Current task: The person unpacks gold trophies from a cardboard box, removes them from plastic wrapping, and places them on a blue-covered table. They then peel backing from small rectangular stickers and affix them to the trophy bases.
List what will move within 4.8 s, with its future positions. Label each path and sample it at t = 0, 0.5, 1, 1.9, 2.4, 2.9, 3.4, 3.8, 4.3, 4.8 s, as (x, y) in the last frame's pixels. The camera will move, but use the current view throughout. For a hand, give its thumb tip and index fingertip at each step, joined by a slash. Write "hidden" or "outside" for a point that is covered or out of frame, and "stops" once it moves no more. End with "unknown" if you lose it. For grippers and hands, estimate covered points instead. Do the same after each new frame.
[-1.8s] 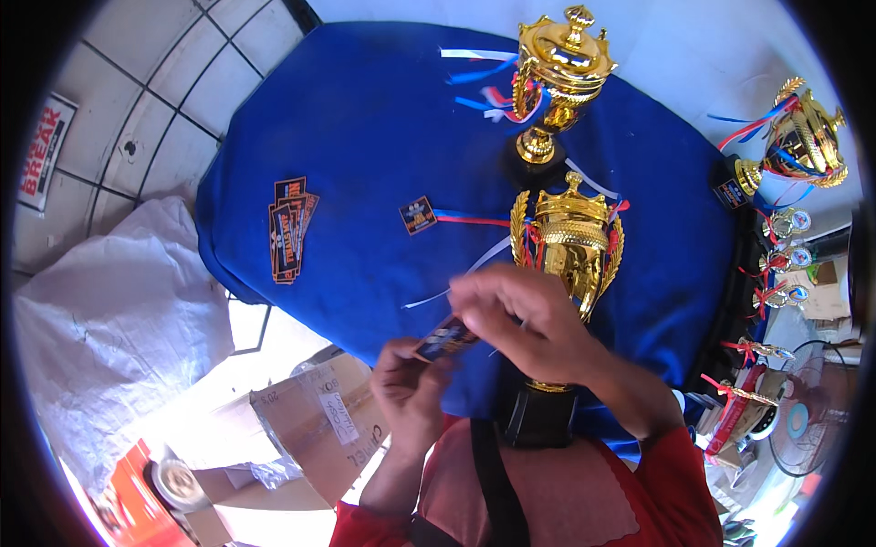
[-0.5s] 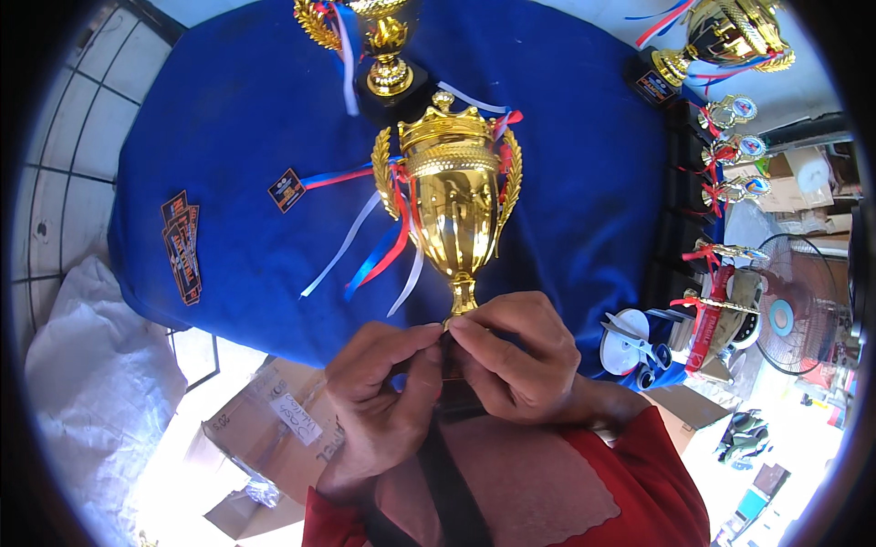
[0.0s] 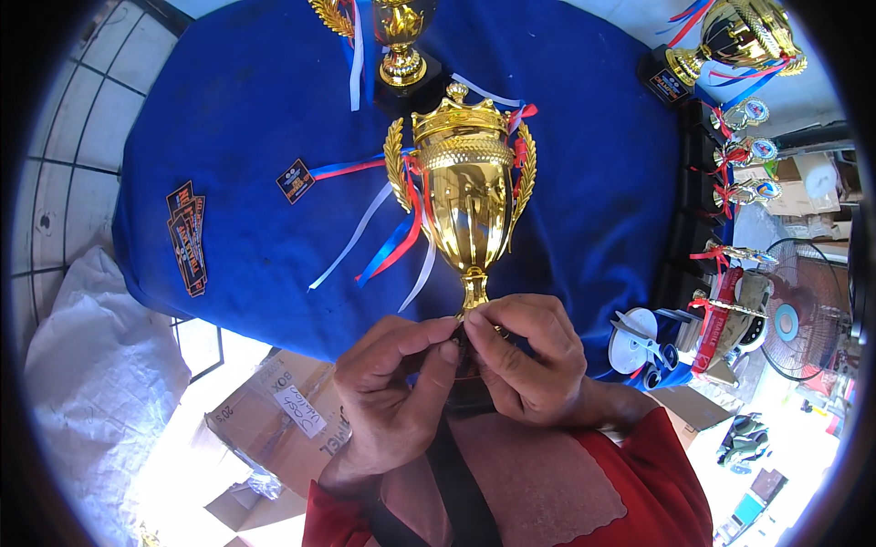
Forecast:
black and orange 1st runner-up sticker: (463, 347) (463, 348) (473, 363) (543, 268) (542, 240) (541, 207) (514, 360) (489, 384) stops
white sticker backing paper: hidden (464, 334) (444, 340) hidden hidden hidden hidden hidden hidden hidden
left hand: (445, 347)/(448, 323) (450, 356)/(451, 329) (410, 325)/(411, 320) (475, 383)/(448, 325) (470, 414)/(452, 334) (473, 411)/(452, 335) (459, 383)/(445, 364) (461, 392)/(458, 390) (462, 382)/(455, 388) (461, 383)/(454, 390)
right hand: (475, 351)/(467, 317) (476, 353)/(470, 337) (498, 375)/(503, 377) (497, 367)/(554, 298) (464, 395)/(499, 273) (463, 361)/(544, 239) (544, 353)/(547, 346) (511, 377)/(530, 334) (506, 368)/(528, 327) (505, 366)/(526, 326)

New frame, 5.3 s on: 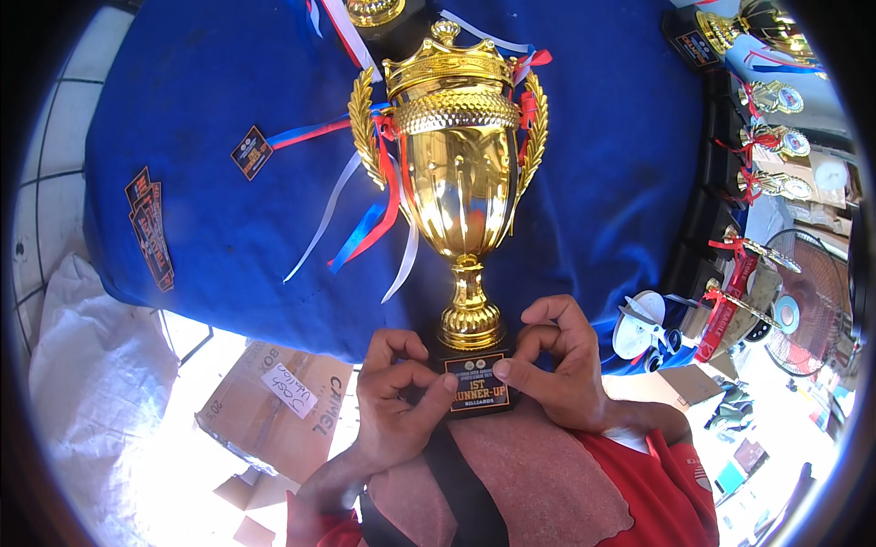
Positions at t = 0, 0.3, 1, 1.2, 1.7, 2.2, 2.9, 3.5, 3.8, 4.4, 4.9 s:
large gold trophy with ribbons: (463, 205) (463, 206) (463, 206) (463, 205) (464, 206) (461, 209) (455, 224) (462, 233) (464, 252) (471, 282) (468, 269)
left hand: (452, 382)/(443, 389) (455, 382)/(443, 388) (453, 383)/(442, 389) (454, 380)/(442, 388) (455, 376)/(440, 388) (460, 418)/(435, 351) (462, 413)/(438, 334) (464, 354)/(438, 324) (469, 365)/(439, 337) (467, 351)/(440, 331) (454, 337)/(434, 331)

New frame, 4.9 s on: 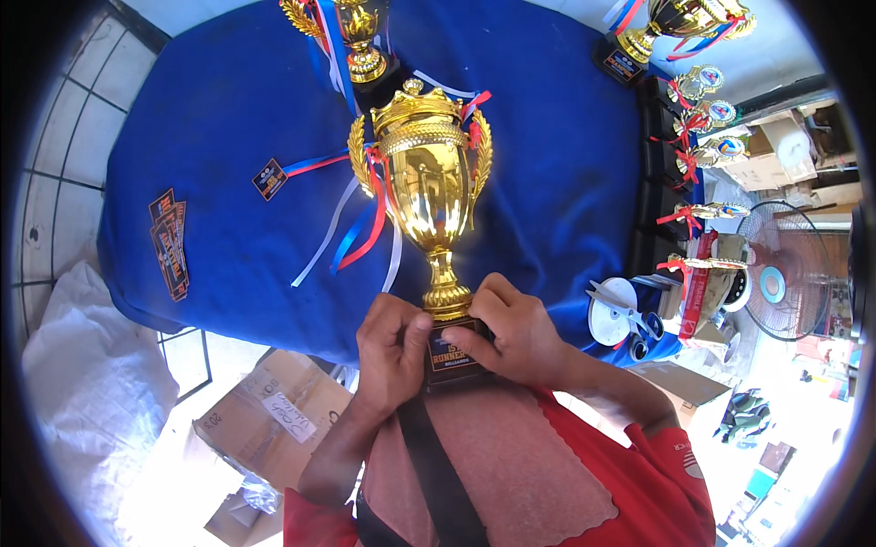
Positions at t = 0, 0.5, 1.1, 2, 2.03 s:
large gold trophy with ribbons: (431, 216) (449, 207) (701, 68) (685, 41) (685, 41)
gold trophy with ribbons and black base: (359, 30) (359, 30) (359, 30) (356, 59) (356, 79)
black and orange 1st runner-up sticker: (453, 347) (485, 345) (620, 99) (608, 87) (608, 87)
left hand: (437, 320)/(420, 320) (454, 320)/(437, 313) (162, 454)/(169, 445) (276, 285)/(254, 258) (285, 276)/(263, 249)
right hand: (450, 356)/(472, 309) (446, 296)/(446, 270) (649, 71)/(656, 81) (342, 94)/(350, 67) (349, 119)/(356, 91)

